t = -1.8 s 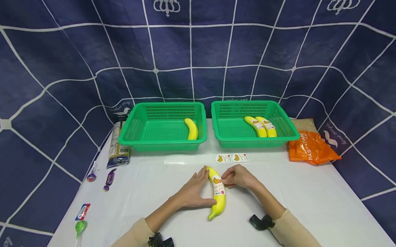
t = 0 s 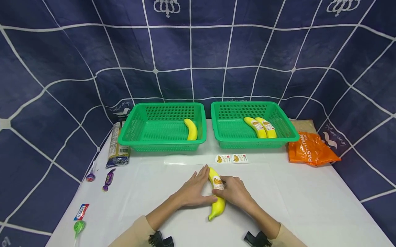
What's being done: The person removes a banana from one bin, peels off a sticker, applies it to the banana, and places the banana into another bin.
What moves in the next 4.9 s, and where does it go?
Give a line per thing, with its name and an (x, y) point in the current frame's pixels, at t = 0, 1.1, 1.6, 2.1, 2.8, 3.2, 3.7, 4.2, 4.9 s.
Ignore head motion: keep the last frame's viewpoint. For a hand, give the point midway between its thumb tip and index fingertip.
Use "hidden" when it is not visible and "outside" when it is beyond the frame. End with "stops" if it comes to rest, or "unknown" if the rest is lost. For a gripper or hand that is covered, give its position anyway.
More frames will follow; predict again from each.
yellow banana with sticker: (219, 193) (220, 194) (221, 194) (226, 193) (254, 164) (257, 137) (255, 119) (253, 120) (249, 124)
left hand: (212, 184) (223, 128) stops
right hand: (214, 188) (215, 188) (216, 187) (222, 187) (247, 157) (253, 131) (250, 114) (249, 116) (247, 123)

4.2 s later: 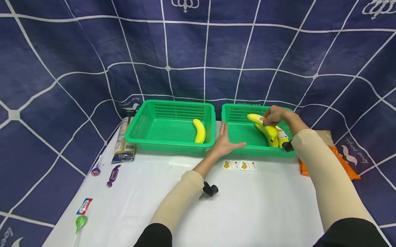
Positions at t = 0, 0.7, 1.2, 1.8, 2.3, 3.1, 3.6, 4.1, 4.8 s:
yellow banana with sticker: (267, 126) (262, 130) (259, 131) (258, 131) (257, 131) (261, 135) stops
right hand: (263, 121) (260, 129) (260, 132) (262, 132) (262, 133) (260, 129) (259, 127) (257, 130) (252, 134)

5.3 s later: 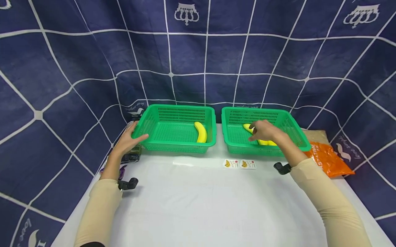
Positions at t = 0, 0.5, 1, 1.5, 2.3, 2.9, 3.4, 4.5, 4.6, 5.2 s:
right hand: (248, 135) (244, 136) (237, 135) (218, 128) (190, 121) (192, 122) (194, 125) (194, 128) (195, 127) (197, 115)

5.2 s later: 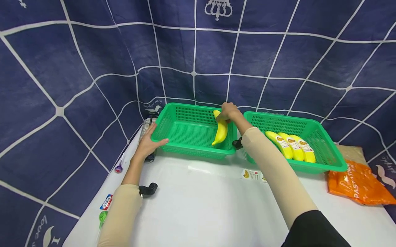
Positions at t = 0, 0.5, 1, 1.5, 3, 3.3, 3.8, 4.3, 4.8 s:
yellow banana: (222, 128) (230, 128) (244, 142) (253, 175) (252, 208) stops
right hand: (219, 119) (227, 118) (244, 131) (249, 165) (249, 200) stops

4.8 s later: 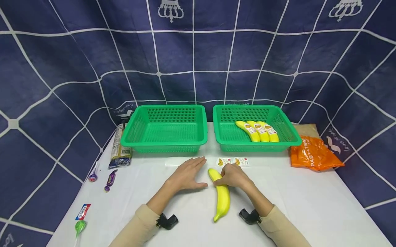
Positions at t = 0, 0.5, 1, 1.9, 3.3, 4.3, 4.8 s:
right hand: (217, 187) (216, 187) (216, 188) (217, 177) (219, 168) (221, 163) (228, 161)

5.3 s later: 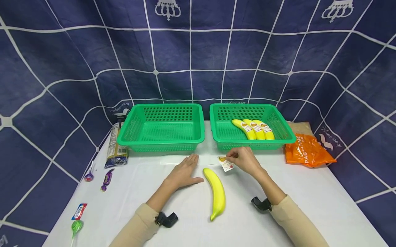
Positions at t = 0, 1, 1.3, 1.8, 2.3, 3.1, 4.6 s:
white sticker with banana picture: (226, 164) (225, 171) (221, 175) (216, 182) stops
left hand: (199, 170) (211, 187) unknown
right hand: (225, 160) (225, 168) (221, 172) (216, 179) (216, 182) (218, 181) (218, 185)

